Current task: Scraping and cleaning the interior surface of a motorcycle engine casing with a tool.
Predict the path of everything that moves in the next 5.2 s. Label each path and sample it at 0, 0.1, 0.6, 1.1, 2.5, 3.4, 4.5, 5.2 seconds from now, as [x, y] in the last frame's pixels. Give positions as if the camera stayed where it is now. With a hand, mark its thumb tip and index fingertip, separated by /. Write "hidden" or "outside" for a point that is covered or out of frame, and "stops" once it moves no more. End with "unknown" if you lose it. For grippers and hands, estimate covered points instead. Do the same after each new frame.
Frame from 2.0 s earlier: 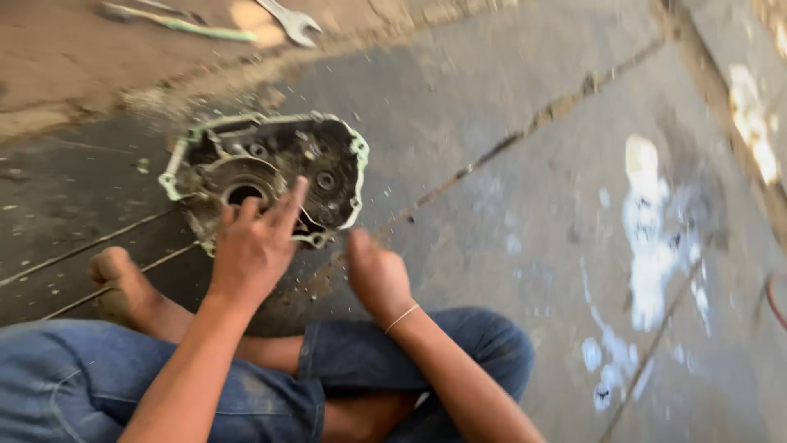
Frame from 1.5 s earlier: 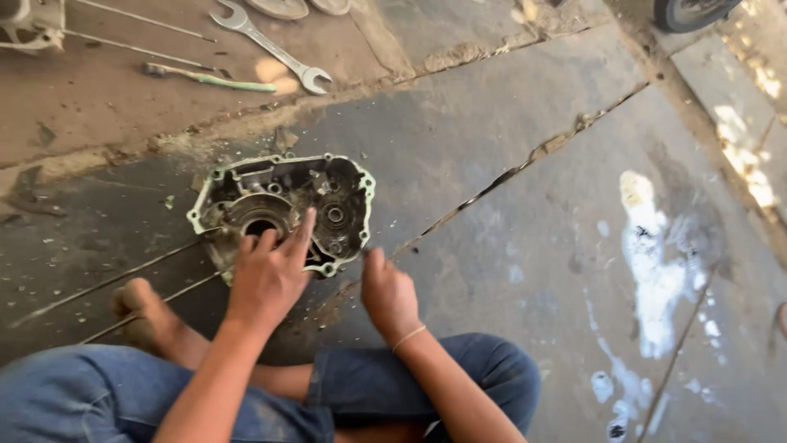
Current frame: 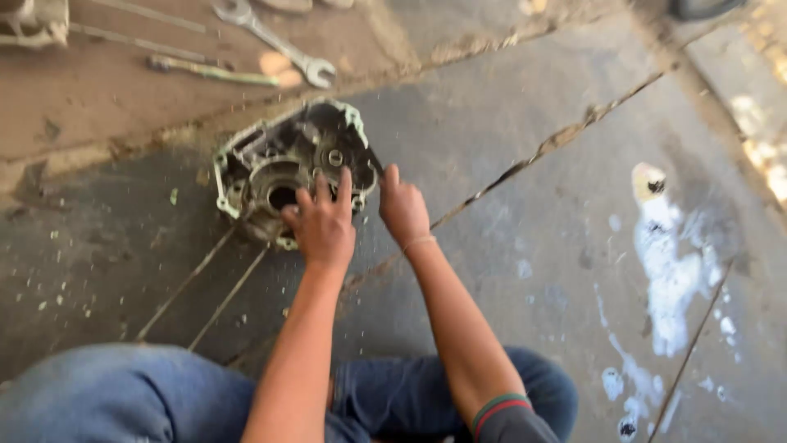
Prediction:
engine casing half with green gasket residue: [295, 172] [297, 171] [302, 169] [314, 167] [314, 178] [319, 181] [321, 187] [318, 175]
flat dark metal scraper blade: [378, 165] [377, 164] [379, 157] [382, 182] [374, 218] [377, 213] [380, 218] [377, 206]
left hand: [337, 213]/[346, 171] [335, 212]/[344, 169] [340, 211]/[350, 166] [306, 169]/[274, 128] [281, 181]/[258, 150] [287, 186]/[266, 152] [284, 186]/[267, 150] [283, 179]/[263, 140]
right hand: [383, 182]/[391, 179] [382, 178]/[392, 176] [383, 173]/[393, 170] [382, 195]/[391, 197] [369, 237]/[376, 239] [380, 232]/[384, 216] [384, 246]/[380, 202] [386, 230]/[378, 197]

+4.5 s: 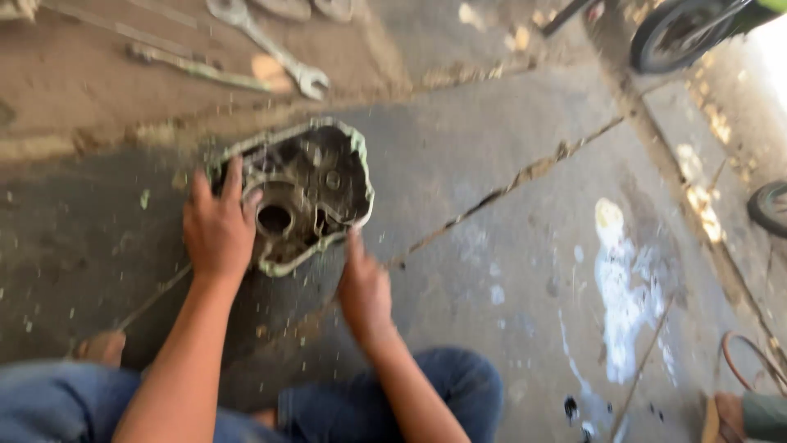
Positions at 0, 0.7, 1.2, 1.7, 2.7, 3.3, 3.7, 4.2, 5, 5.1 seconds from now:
engine casing half with green gasket residue: [291, 196] [290, 183] [304, 176] [315, 171] [298, 182] [297, 183] [301, 184] [304, 186] [330, 175] [335, 189]
flat dark metal scraper blade: [352, 236] [349, 223] hidden hidden [346, 222] [337, 232] [335, 236] [333, 241] [379, 232] [375, 246]
right hand: [352, 267]/[354, 219] [356, 249]/[352, 213] unknown

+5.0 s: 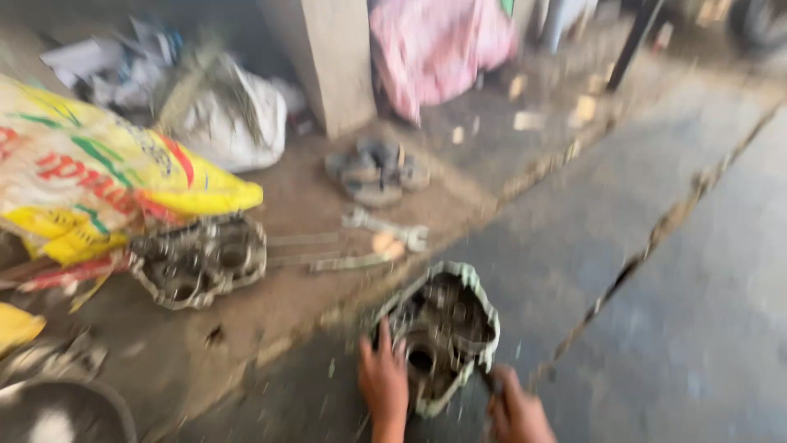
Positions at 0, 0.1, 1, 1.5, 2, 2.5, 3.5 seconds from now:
engine casing half with green gasket residue: [435, 336] [443, 347] [417, 346] stops
flat dark metal scraper blade: [491, 381] [493, 397] [453, 377] [453, 386] [461, 396] [455, 397] [450, 394]
right hand: [496, 398]/[492, 368] [496, 391]/[498, 380] [468, 421]/[458, 377] [464, 418]/[456, 376] [467, 412]/[466, 376] [462, 419]/[461, 380] [457, 416]/[457, 377]

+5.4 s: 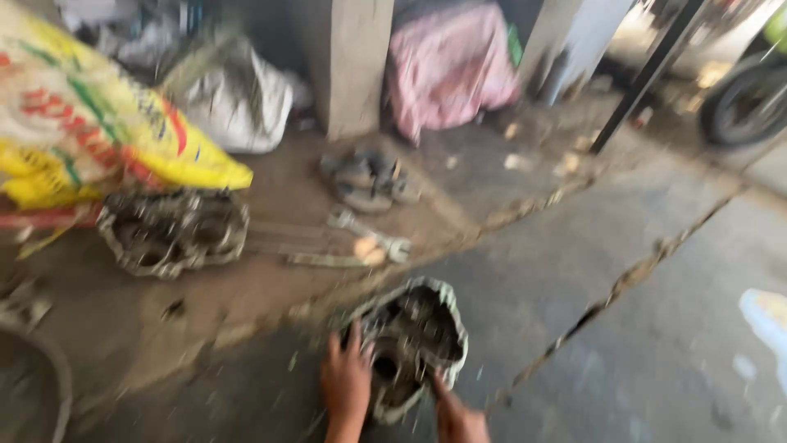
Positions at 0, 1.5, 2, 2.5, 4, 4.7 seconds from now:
flat dark metal scraper blade: [434, 385] hidden [413, 386] [412, 395] [420, 390] [429, 379]

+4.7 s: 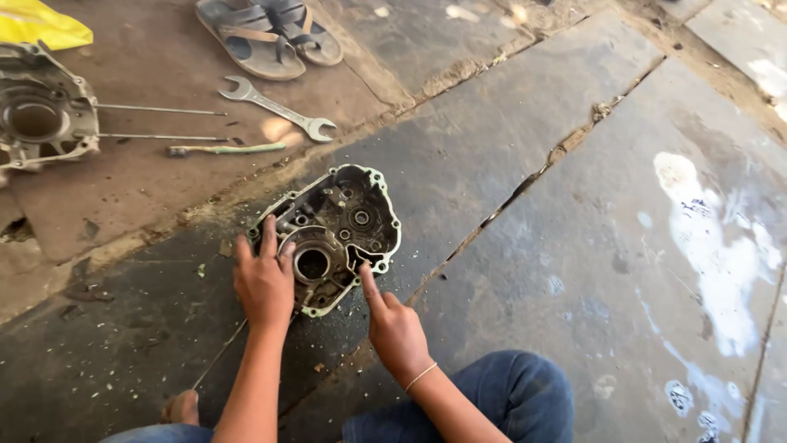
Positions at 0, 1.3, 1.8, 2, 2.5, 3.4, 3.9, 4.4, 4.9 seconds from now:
flat dark metal scraper blade: [364, 272] [363, 278] [380, 270] [383, 269] [374, 269] [357, 281] [352, 282] [355, 285] [351, 289]
right hand: [377, 310]/[361, 268] [378, 315]/[368, 271] [388, 308]/[381, 263] [392, 303]/[379, 265] [384, 306]/[377, 261] [371, 313]/[357, 268] [368, 322]/[355, 276] [375, 320]/[361, 277] [374, 318]/[363, 277]

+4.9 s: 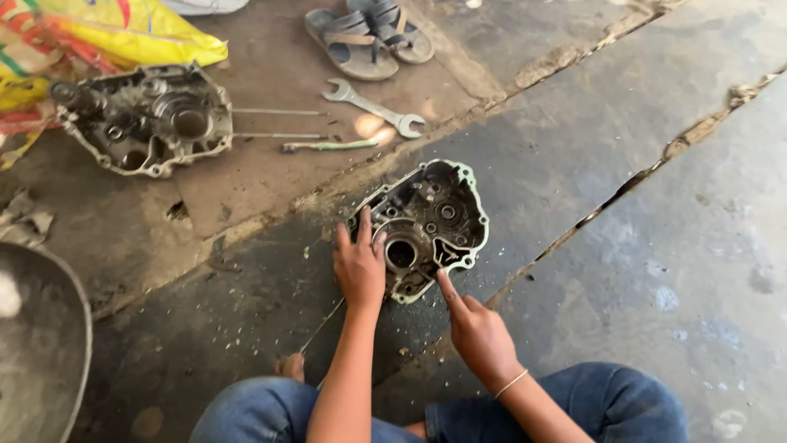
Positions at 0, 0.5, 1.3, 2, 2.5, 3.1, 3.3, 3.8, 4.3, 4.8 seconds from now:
flat dark metal scraper blade: [439, 276] [447, 272] [436, 271] [448, 264] [451, 267] [433, 284] [443, 273] [445, 276] [438, 282] [456, 266]
right hand: [460, 305]/[450, 265] [459, 299]/[453, 263] [456, 301]/[443, 259] [454, 296]/[450, 260] [458, 302]/[449, 263] [463, 318]/[438, 274] [459, 310]/[445, 268] [450, 295]/[447, 258] [445, 299]/[442, 262] [458, 288]/[456, 252]

